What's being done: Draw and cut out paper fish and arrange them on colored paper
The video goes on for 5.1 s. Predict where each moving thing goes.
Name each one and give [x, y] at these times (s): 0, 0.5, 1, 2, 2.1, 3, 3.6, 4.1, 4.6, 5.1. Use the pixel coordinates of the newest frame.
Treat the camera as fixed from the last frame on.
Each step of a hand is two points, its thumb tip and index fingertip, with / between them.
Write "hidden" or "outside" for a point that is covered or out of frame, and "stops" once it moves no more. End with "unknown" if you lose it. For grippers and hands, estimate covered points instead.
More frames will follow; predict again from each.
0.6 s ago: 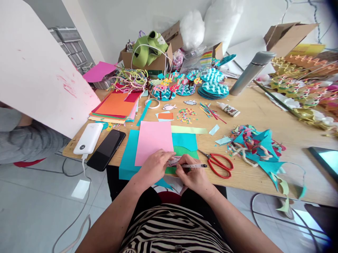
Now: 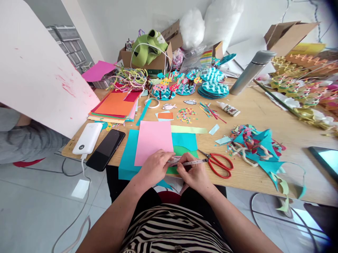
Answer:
pen with clear barrel: [191, 162] [191, 162] [191, 162] [191, 163] [191, 163] [191, 163] [199, 164] [188, 165] [188, 162] [186, 157]
left hand: [170, 161]/[177, 157] [169, 162]/[177, 157] [170, 161]/[177, 157] [170, 161]/[177, 157] [170, 161]/[177, 157] [171, 162]/[177, 157] [168, 163]/[178, 156] [174, 168]/[179, 162] [184, 178]/[179, 161] [182, 180]/[176, 166]
right hand: [178, 164]/[182, 168] [178, 163]/[182, 166] [178, 163]/[180, 166] [179, 164]/[182, 168] [179, 163]/[182, 168] [179, 164]/[182, 168] [189, 157]/[183, 155] [188, 161]/[182, 164] [186, 160]/[181, 162] [181, 153]/[176, 155]

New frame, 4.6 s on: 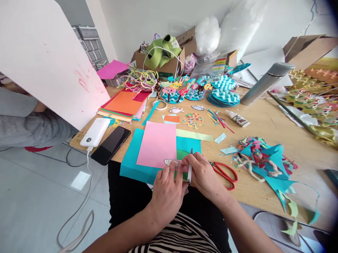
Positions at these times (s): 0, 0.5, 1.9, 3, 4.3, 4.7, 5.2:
pen with clear barrel: [190, 167] [189, 162] [170, 141] [168, 144] [166, 146] stops
left hand: [185, 183]/[182, 165] [182, 185]/[178, 170] [181, 185]/[176, 182] [185, 182]/[178, 179] stops
right hand: [188, 165]/[184, 167] [185, 157]/[179, 159] [162, 145]/[168, 153] [161, 146]/[166, 154] [160, 149]/[166, 158] stops

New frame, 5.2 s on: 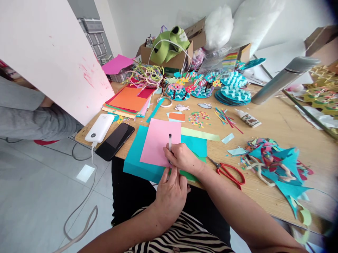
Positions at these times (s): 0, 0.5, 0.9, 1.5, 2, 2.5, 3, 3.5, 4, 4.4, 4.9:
pen with clear barrel: [170, 145] [206, 135] [202, 171] [201, 175] [204, 176] [228, 169] [224, 159] [221, 162] [221, 164] [218, 166] [240, 151]
white paper fish template: hidden [178, 162] [177, 163] [178, 162] [180, 162] [196, 148] [198, 144] [197, 144] [196, 145] [194, 147] [207, 135]
left hand: [187, 183]/[182, 179] [188, 184]/[183, 176] [185, 184]/[183, 173] [182, 183]/[184, 176] [184, 182]/[183, 184] [170, 142]/[169, 138] [174, 124]/[172, 126] [172, 127]/[170, 127] [172, 127]/[171, 129] [182, 138]/[179, 138] [175, 128]/[175, 129]
right hand: [165, 148]/[172, 157] [189, 130]/[181, 125] [194, 164]/[185, 156] [192, 169]/[185, 164] [196, 171]/[187, 164] [207, 163]/[210, 156] [207, 157]/[207, 151] [207, 158]/[206, 154] [205, 159]/[206, 156] [205, 161]/[204, 158] [220, 149]/[223, 145]

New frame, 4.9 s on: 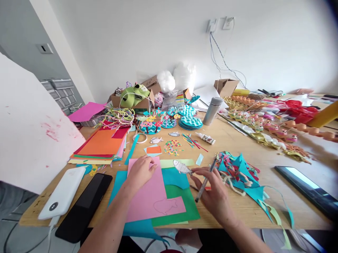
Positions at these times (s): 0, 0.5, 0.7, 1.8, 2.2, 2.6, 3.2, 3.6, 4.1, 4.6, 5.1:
pen with clear barrel: [206, 180] [185, 133] [182, 131] [203, 172] [209, 173] stops
white paper fish template: [182, 167] [176, 133] [175, 134] [177, 140] stops
large light pink paper sheet: [147, 190] [147, 190] [147, 190] [147, 190] [146, 186] [146, 186] [145, 183] [150, 187] [162, 191] [151, 181] [157, 183]
red-handled scissors: [208, 188] [208, 188] [208, 188] [208, 188] [209, 199] [217, 205] [212, 213] [192, 192] [195, 183] [202, 195] [211, 252]
left hand: [155, 165]/[155, 166] [152, 159]/[154, 160] [151, 160]/[154, 160] [153, 171]/[153, 169] [154, 212]/[157, 206] [152, 219]/[155, 214] [144, 214]/[151, 214] [135, 209]/[143, 204] [134, 206]/[131, 204] [135, 174]/[140, 166] [141, 171]/[147, 162]
right hand: [195, 178]/[195, 175] [183, 134]/[182, 133] [181, 134]/[179, 133] [207, 177]/[199, 175] [224, 203]/[214, 204] [218, 205]/[215, 206] [206, 217]/[205, 216] [186, 186]/[183, 192] [181, 183]/[187, 182] [192, 197]/[192, 193] outside

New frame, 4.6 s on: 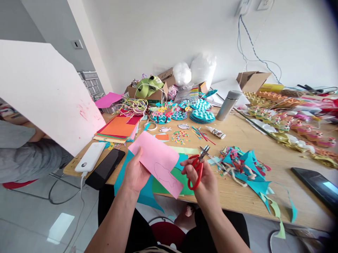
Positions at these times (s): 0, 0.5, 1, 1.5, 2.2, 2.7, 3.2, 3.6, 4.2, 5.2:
large light pink paper sheet: [156, 156] [160, 157] [161, 159] [162, 159] [164, 161] [166, 164] [168, 166] [170, 167] [171, 167] [161, 147]
red-handled scissors: [196, 167] [196, 205] [188, 205] [187, 203] [187, 202] [187, 199] [187, 199] [188, 198] [188, 197] [188, 203]
left hand: [143, 147]/[148, 142] [148, 145]/[154, 140] [151, 147]/[155, 142] [151, 147]/[155, 142] [153, 148]/[158, 143] [156, 150]/[160, 144] [159, 152]/[163, 149] [161, 153]/[164, 150] [162, 154]/[166, 151] [150, 145]/[153, 138]
right hand: [187, 165]/[189, 166] [185, 207]/[190, 213] [175, 202]/[183, 211] [174, 200]/[182, 208] [175, 202]/[187, 208] [175, 199]/[185, 207] [174, 198]/[182, 205] [175, 196]/[184, 205] [174, 197]/[187, 207] [176, 197]/[183, 209]

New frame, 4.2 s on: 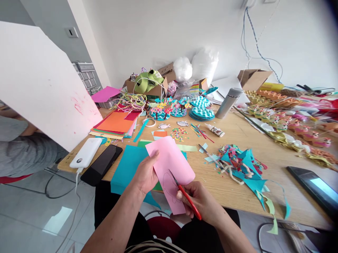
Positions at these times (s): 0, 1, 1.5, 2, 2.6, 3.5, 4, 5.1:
large light pink paper sheet: [170, 164] [159, 144] [161, 147] [161, 149] [163, 151] [163, 152] [164, 154] [154, 148]
red-handled scissors: [185, 195] [185, 201] [177, 183] [177, 181] [178, 181] [178, 181] [179, 179] [210, 185]
left hand: [160, 151]/[164, 149] [149, 142]/[152, 134] [153, 146]/[167, 142] [154, 147]/[173, 147] [155, 150]/[166, 146] [158, 152]/[172, 150] [161, 153]/[175, 154] [149, 150]/[154, 143]
right hand: [172, 195]/[184, 205] [174, 195]/[180, 207] [167, 176]/[170, 187] [167, 172]/[170, 184] [168, 172]/[173, 185] [168, 171]/[172, 184] [169, 170]/[173, 183] [196, 183]/[204, 188]

